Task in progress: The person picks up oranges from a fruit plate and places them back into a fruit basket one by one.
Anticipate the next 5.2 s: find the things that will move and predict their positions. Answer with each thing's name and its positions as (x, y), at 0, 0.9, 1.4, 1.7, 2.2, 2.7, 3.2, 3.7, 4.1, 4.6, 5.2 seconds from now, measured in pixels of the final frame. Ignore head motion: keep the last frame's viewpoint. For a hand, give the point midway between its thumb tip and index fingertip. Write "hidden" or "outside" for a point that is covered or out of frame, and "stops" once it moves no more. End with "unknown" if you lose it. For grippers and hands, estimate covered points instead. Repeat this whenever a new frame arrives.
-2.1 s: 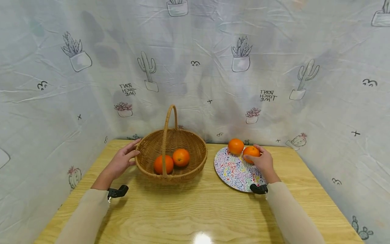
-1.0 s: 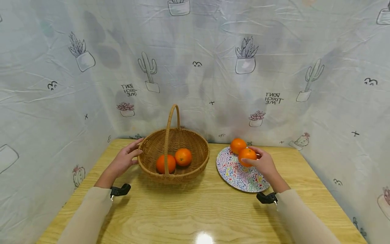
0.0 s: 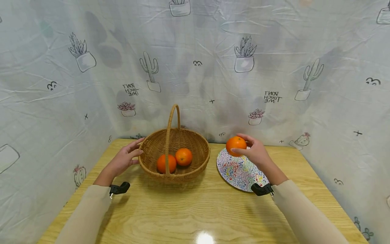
orange: (236, 146) (213, 141) (202, 136) (196, 135) (186, 133) (180, 133) (177, 134) (174, 137) (173, 138) (177, 148) (177, 148)
right hand: (233, 142) (209, 136) (197, 132) (190, 131) (180, 129) (174, 129) (170, 130) (169, 133) (169, 134) (170, 133) (173, 133)

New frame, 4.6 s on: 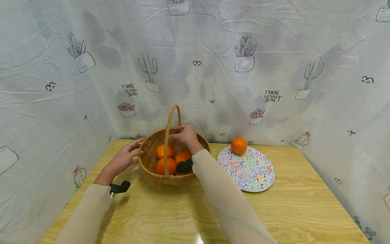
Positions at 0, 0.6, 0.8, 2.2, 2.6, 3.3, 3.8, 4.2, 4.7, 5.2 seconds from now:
right hand: (170, 133) (173, 133) (175, 132) (195, 127) (203, 127) (225, 131) (234, 137) (237, 138) stops

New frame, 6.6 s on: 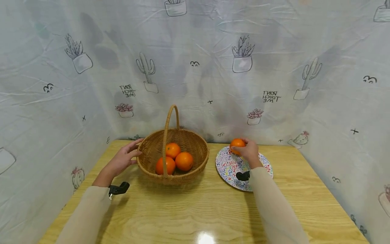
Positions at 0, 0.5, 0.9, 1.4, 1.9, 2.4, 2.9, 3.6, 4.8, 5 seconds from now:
orange: (238, 147) (238, 147) (238, 148) (237, 148) (236, 149) (236, 151) (235, 153) (233, 152) (219, 140) (215, 139)
right hand: (236, 143) (236, 143) (237, 144) (236, 144) (234, 144) (234, 146) (232, 149) (231, 147) (214, 137) (210, 136)

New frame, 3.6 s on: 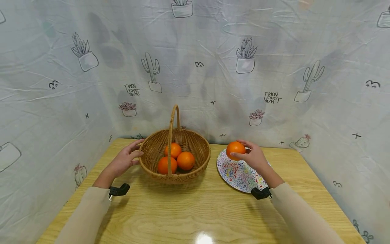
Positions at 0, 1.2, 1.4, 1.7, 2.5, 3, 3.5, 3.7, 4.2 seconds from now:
orange: (236, 151) (221, 140) (217, 139) (212, 138) (195, 138) (191, 136) (190, 137) (190, 137) (188, 145)
right hand: (233, 147) (217, 136) (213, 135) (208, 135) (189, 134) (186, 133) (184, 134) (184, 135) (187, 138)

